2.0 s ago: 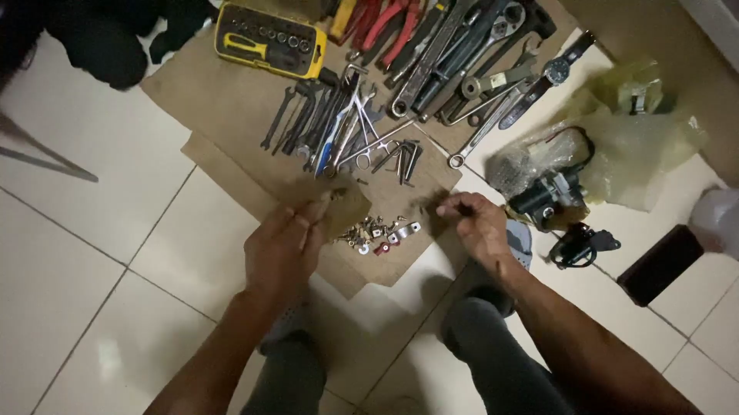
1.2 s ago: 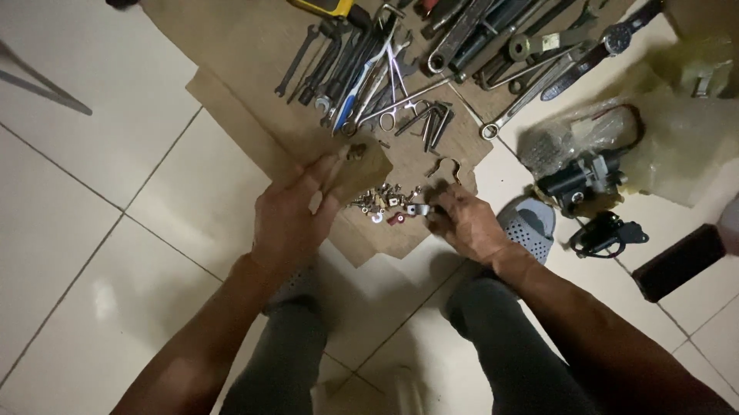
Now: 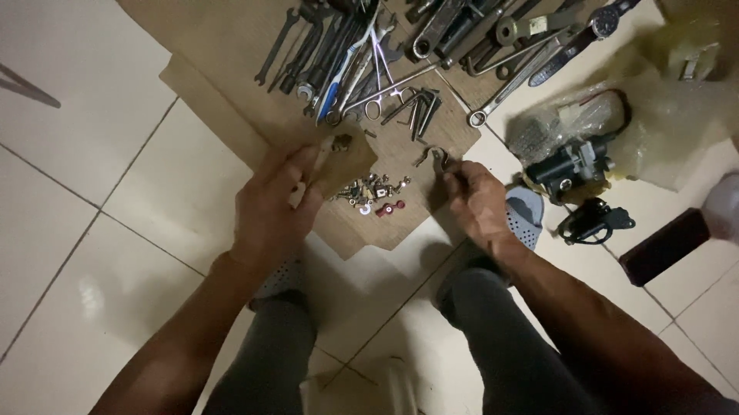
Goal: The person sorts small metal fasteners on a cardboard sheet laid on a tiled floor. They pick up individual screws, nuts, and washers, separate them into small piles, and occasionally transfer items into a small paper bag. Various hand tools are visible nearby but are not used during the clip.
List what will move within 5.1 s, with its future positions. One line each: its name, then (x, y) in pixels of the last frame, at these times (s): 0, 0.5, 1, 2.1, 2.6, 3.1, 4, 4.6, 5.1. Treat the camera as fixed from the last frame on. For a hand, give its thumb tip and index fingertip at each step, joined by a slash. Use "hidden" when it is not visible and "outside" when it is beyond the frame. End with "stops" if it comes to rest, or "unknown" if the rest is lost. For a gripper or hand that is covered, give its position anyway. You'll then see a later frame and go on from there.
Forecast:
small yellowish translucent bag: (344, 158) (339, 162) (348, 163) (323, 160) (328, 159) (334, 162) (313, 156) (313, 153) (309, 149)
curved metal clamp: (432, 153) (435, 149) (421, 142) hidden hidden hidden hidden hidden hidden
curved metal clamp: (443, 165) (438, 155) (423, 150) hidden hidden hidden hidden hidden hidden
square metal clip nut: (381, 193) (381, 193) (381, 193) (381, 193) (389, 186) (389, 171) hidden hidden hidden
left hand: (323, 173)/(315, 142) (328, 189)/(315, 145) (339, 202)/(330, 154) (315, 179)/(294, 122) (323, 186)/(305, 122) (327, 190)/(314, 132) (300, 176)/(286, 114) (297, 176)/(284, 116) (292, 173)/(275, 115)
right hand: (445, 176)/(447, 177) (447, 167)/(449, 169) (431, 158)/(435, 159) (384, 196)/(383, 185) (387, 196)/(387, 184) (381, 186)/(388, 164) (355, 200)/(370, 195) (343, 202)/(358, 199) (435, 163)/(432, 155)

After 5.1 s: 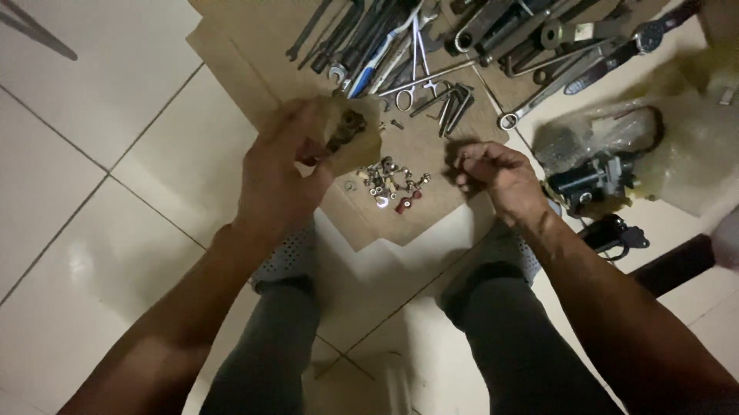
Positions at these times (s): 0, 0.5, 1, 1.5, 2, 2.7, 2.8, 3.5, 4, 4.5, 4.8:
small brass fastener: hidden hidden hidden hidden hidden hidden hidden hidden hidden (391, 184) (409, 180)
left hand: (328, 157)/(320, 94) (330, 158)/(321, 95) (329, 153)/(319, 95) (328, 158)/(321, 101) (326, 161)/(321, 99) (331, 156)/(325, 99) (333, 159)/(327, 98) (331, 161)/(325, 99) (335, 159)/(330, 100) (339, 159)/(329, 99) (345, 163)/(338, 95)
right hand: (465, 162)/(462, 154) (440, 191)/(439, 182) (442, 173)/(443, 171) (427, 191)/(422, 177) (415, 189)/(425, 187) (419, 184)/(418, 170) (435, 198)/(433, 176) (384, 199)/(384, 200) (378, 197)/(382, 184) (391, 194)/(384, 178) (413, 190)/(411, 172)

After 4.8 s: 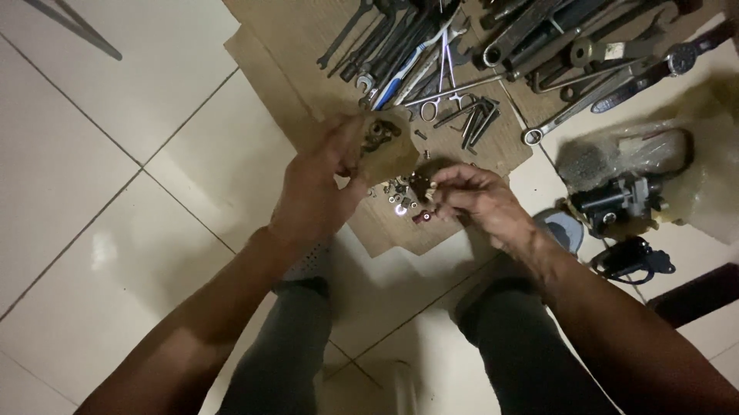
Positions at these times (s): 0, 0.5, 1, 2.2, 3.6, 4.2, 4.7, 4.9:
small yellowish translucent bag: (385, 145) (391, 149) (384, 147) (379, 142) (358, 137) (371, 140) (369, 144) (372, 147)
small brass fastener: (431, 190) (427, 175) hidden hidden hidden hidden hidden hidden
left hand: (372, 169)/(369, 104) (378, 177)/(371, 114) (366, 170)/(360, 108) (366, 161)/(361, 99) (342, 150)/(322, 95) (354, 157)/(352, 120) (342, 161)/(357, 137) (344, 152)/(351, 130)
right hand: (435, 200)/(433, 182) (432, 184)/(428, 161) (450, 145)/(445, 132) (385, 206)/(404, 214) (408, 194)/(399, 179) (393, 135)/(392, 117) (409, 214)/(418, 175) (409, 192)/(417, 174)

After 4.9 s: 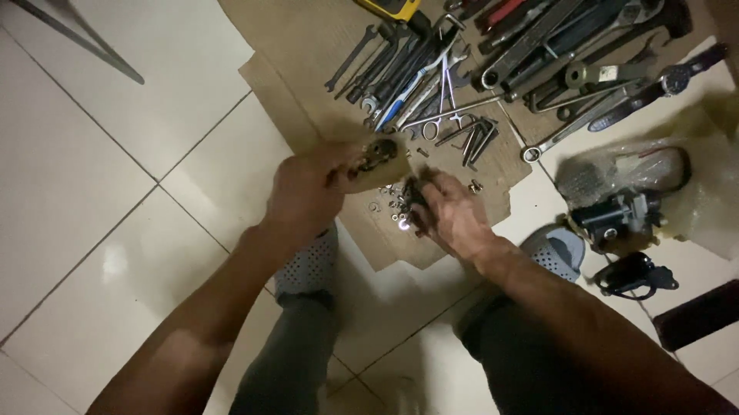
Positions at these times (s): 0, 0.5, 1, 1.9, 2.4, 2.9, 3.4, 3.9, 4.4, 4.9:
small yellowish translucent bag: (376, 164) (383, 172) (366, 161) (371, 111) (386, 116) (381, 119) (384, 121) (380, 123) stops
left hand: (350, 168)/(357, 148) (389, 209)/(375, 178) (378, 207)/(378, 192) (377, 149)/(307, 98) (376, 125)/(351, 93) (397, 138)/(342, 90) (391, 139)/(381, 127) (388, 141)/(380, 122) (390, 211)/(394, 198) (401, 208)/(402, 197)
right hand: (413, 207)/(420, 189) (422, 182)/(413, 174) (417, 204)/(422, 183) (423, 202)/(425, 192) (439, 199)/(436, 187) (418, 200)/(417, 189) (421, 141)/(420, 135) (437, 169)/(439, 153) (443, 244)/(451, 230) (447, 245)/(447, 222)

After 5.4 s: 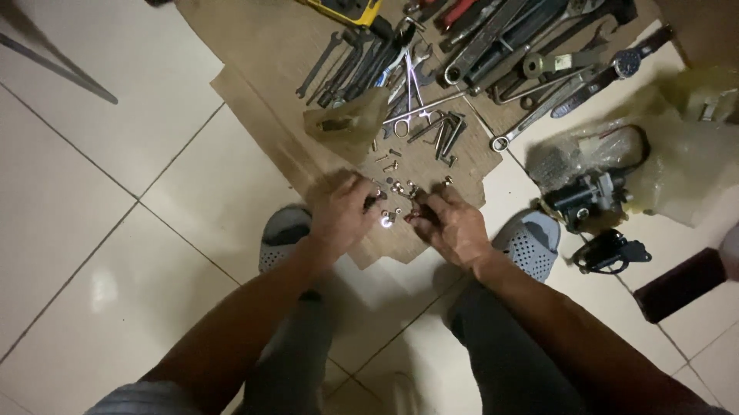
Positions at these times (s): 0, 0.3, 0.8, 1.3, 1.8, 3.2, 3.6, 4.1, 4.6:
left hand: (380, 203)/(375, 189) (380, 208)/(382, 194) (372, 204)/(373, 184) (375, 203)/(373, 191) (406, 191)/(405, 178) (418, 185)/(419, 180) (430, 185)/(418, 187) (417, 182)/(420, 170) (361, 181)/(362, 170)
right hand: (413, 223)/(416, 201) (418, 202)/(425, 191) (425, 194)/(429, 181) (417, 197)/(418, 186) (473, 195)/(470, 176) (489, 251)/(482, 239) (484, 246)/(482, 236) (472, 181)/(473, 165) (443, 177)/(443, 167)

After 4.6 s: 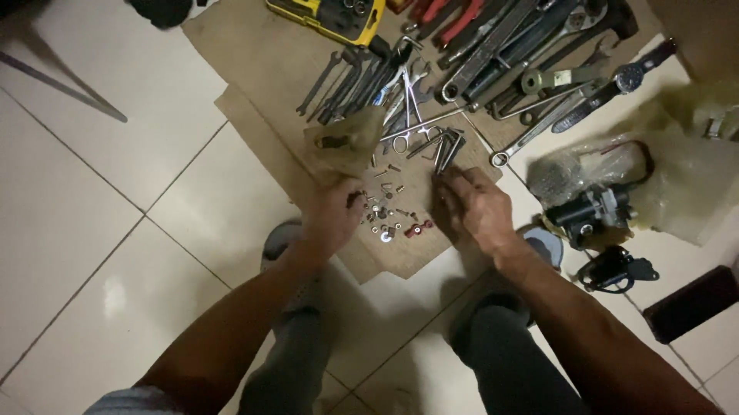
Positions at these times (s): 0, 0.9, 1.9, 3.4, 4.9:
left hand: (362, 196)/(363, 185) (389, 176)/(393, 173) (361, 193)/(364, 165) (361, 214)/(363, 210) (364, 212)/(365, 200)
right hand: (444, 193)/(443, 183) (446, 210)/(452, 202) (399, 225)/(390, 201) (405, 205)/(398, 210) (395, 217)/(393, 212)

